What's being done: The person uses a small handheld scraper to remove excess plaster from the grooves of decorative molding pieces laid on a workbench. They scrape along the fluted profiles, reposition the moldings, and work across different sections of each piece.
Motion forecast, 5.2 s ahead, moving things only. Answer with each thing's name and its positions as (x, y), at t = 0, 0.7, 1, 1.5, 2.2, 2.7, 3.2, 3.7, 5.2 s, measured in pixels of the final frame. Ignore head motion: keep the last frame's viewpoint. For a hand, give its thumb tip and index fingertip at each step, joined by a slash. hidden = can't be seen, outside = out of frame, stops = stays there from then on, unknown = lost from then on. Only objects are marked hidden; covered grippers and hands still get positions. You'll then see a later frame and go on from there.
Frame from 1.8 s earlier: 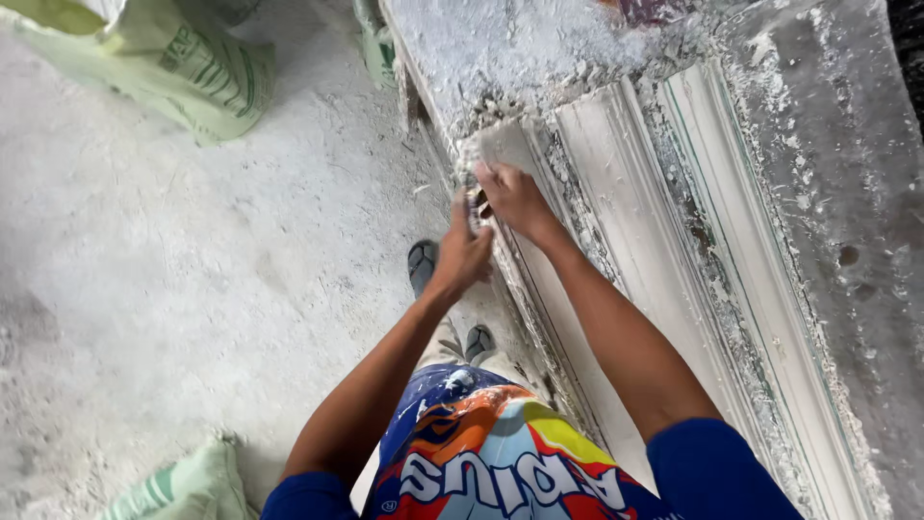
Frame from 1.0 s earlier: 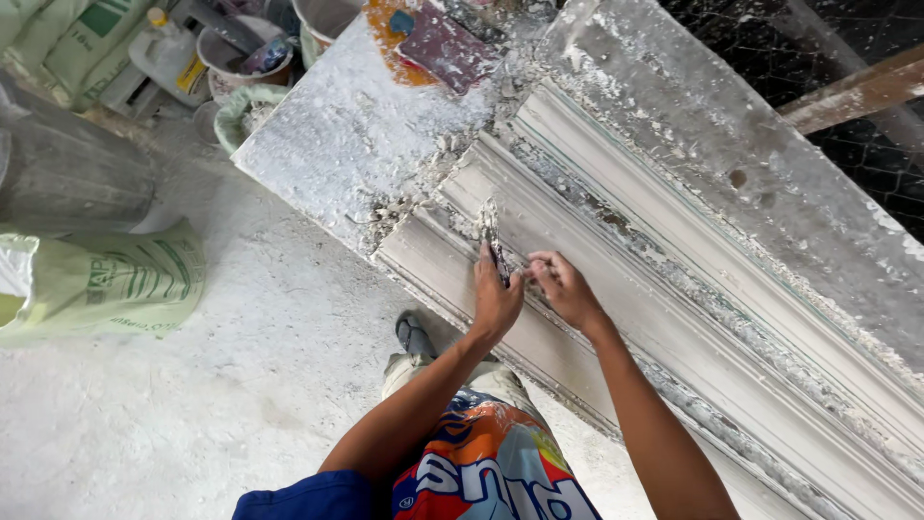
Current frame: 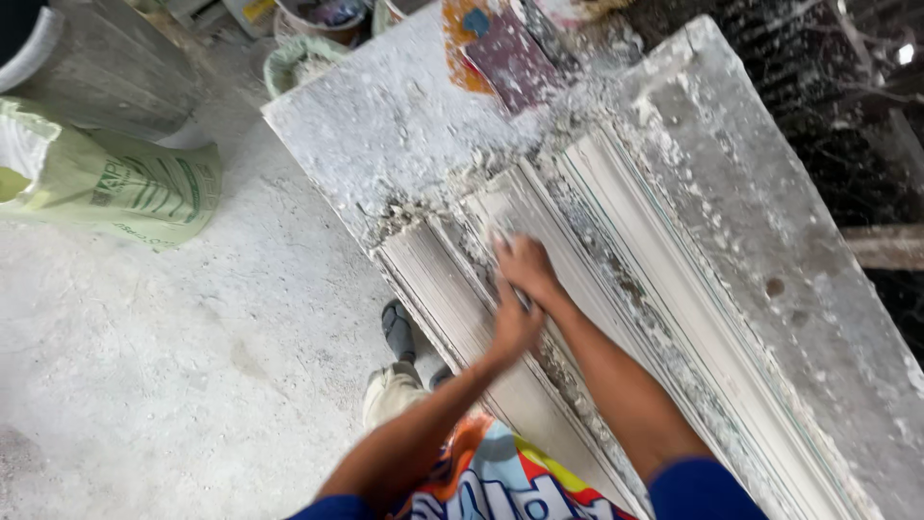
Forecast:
small metal scraper with purple handle: (514, 280) (476, 286) (456, 241) (488, 254) (502, 267) (528, 305) (572, 371) (634, 465) outside
left hand: (539, 297)/(492, 263) (464, 313)/(464, 293) (442, 249)/(453, 234) (465, 251)/(482, 254) (466, 263)/(483, 267) (500, 307)/(510, 303) (549, 369)/(545, 367) (609, 460)/(605, 451) outside
right hand: (489, 232)/(503, 251) (543, 347)/(550, 335) (570, 431)/(616, 407) (597, 468)/(621, 459) (589, 432)/(627, 436) (589, 435)/(627, 437) (584, 436)/(624, 455) (571, 444)/(611, 459) outside

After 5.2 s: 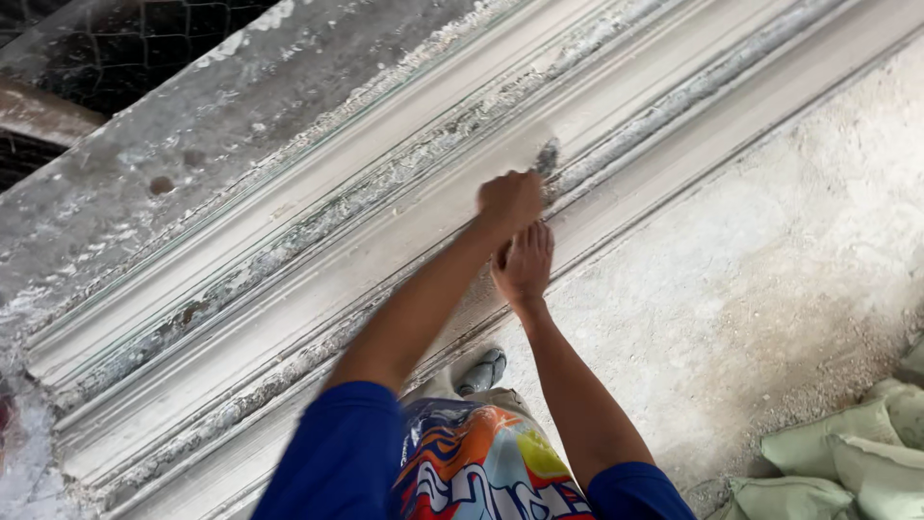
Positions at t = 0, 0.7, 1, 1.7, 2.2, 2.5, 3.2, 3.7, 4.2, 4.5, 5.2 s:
small metal scraper with purple handle: (539, 169) (666, 85) (613, 126) (656, 75) (780, 5) outside outside outside outside outside outside
left hand: (539, 191)/(534, 193) (671, 109)/(660, 109) (604, 149)/(600, 151) (658, 93)/(651, 95) (779, 28)/(768, 28) (829, 1)/(816, 13) outside outside outside outside outside
right hand: (495, 238)/(516, 208) (629, 221)/(624, 216) (798, 261)/(814, 239) (907, 83)/(913, 60) outside outside outside outside outside stops

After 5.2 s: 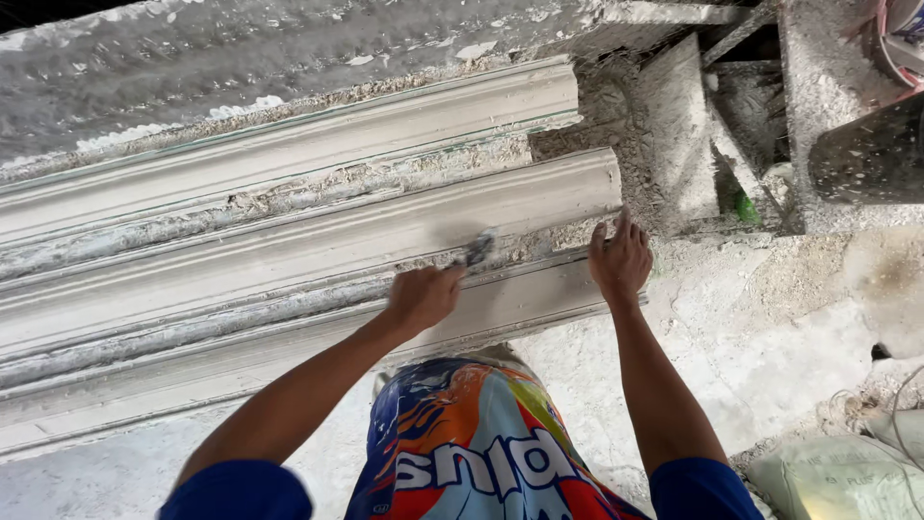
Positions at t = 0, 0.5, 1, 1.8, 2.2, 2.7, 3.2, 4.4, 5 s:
small metal scraper with purple handle: (468, 257) (485, 254) (513, 247) (559, 243) (575, 235) (441, 282) (228, 420) outside outside
left hand: (471, 277)/(475, 269) (482, 276)/(483, 276) (493, 273)/(490, 272) (569, 264)/(566, 260) (585, 256)/(581, 257) (432, 315)/(439, 290) (238, 444)/(224, 434) outside outside
right hand: (601, 224)/(630, 200) (603, 227)/(628, 207) (603, 228)/(627, 206) (609, 242)/(623, 216) (611, 242)/(626, 216) (621, 239)/(639, 212) (321, 333)/(325, 326) outside outside

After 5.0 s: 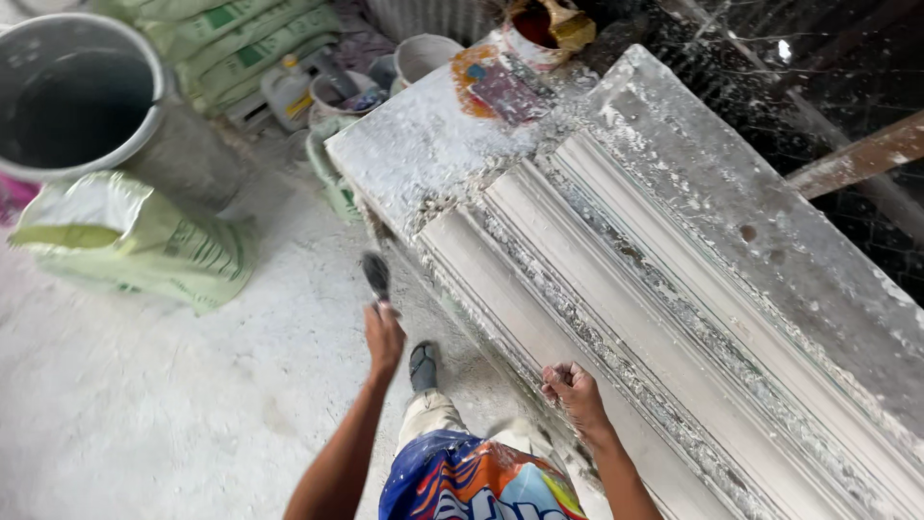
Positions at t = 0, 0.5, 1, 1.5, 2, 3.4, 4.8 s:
small metal scraper with purple handle: (380, 290) (436, 172) (452, 177) (452, 177) (452, 177) (499, 265) (526, 294)
left hand: (382, 299)/(390, 305) (436, 182)/(432, 166) (426, 235)/(420, 222) (434, 226)/(426, 227) (445, 193)/(437, 173) (477, 255)/(473, 257) (507, 274)/(526, 289)
right hand: (546, 370)/(547, 373) (595, 427)/(584, 440) (626, 483)/(622, 477) (634, 467)/(630, 469) (631, 428)/(643, 432) (505, 279)/(500, 260) (602, 479)/outside

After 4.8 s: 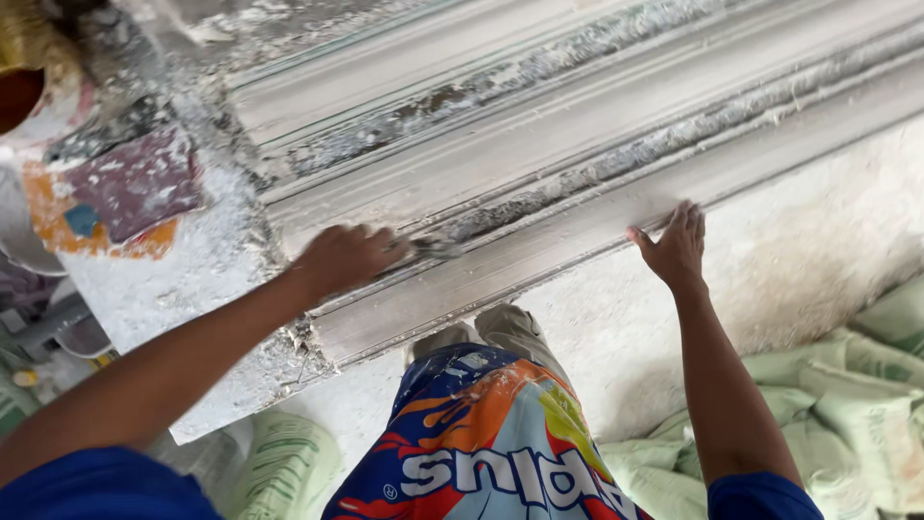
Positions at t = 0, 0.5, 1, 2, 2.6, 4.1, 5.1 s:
small metal scraper with purple handle: (416, 248) (592, 172) (756, 104) outside outside outside outside
left hand: (384, 256)/(409, 240) (554, 177)/(575, 164) (704, 111)/(714, 103) (870, 50)/(886, 40) outside outside outside
right hand: (623, 228)/(693, 193) (609, 239)/(675, 209) (624, 253)/(656, 217) outside outside outside outside

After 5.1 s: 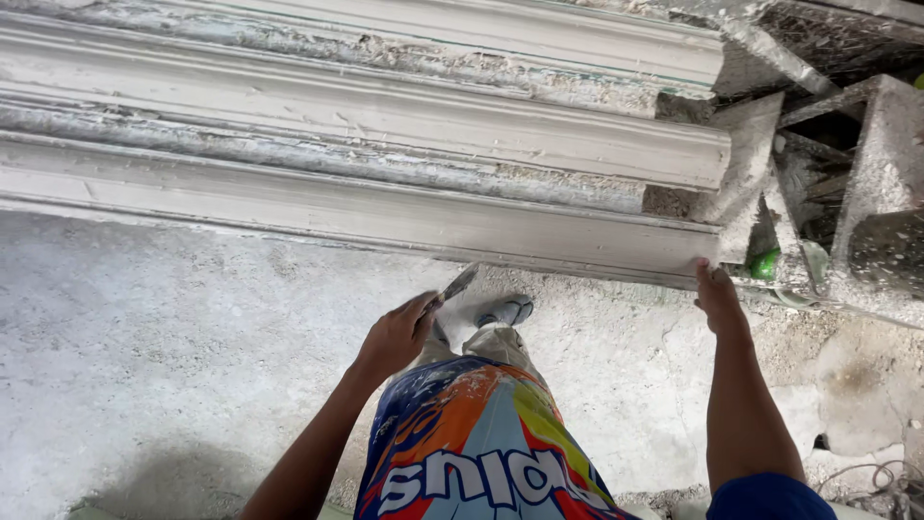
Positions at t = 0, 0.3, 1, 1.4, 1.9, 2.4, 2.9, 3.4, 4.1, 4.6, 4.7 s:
small metal scraper with purple handle: (443, 296) (428, 287) (487, 287) (575, 292) (644, 299) (668, 300) (456, 287) (446, 268) (299, 243) (222, 240) (260, 238)
left hand: (430, 316)/(435, 294) (412, 303)/(423, 296) (474, 305)/(484, 298) (557, 310)/(571, 303) (626, 320)/(630, 312) (661, 318)/(665, 307) (490, 308)/(450, 291) (475, 275)/(433, 265) (338, 254)/(298, 246) (259, 246)/(213, 238) (302, 250)/(258, 241)
right hand: (698, 247)/(697, 259) (662, 268)/(701, 244) (668, 301)/(654, 244) (674, 300)/(680, 263) (667, 303)/(686, 279) (685, 297)/(686, 278) (622, 265)/(620, 235) (544, 258)/(539, 210) (486, 243)/(468, 204) (419, 227)/(398, 197) (423, 228)/(399, 200)

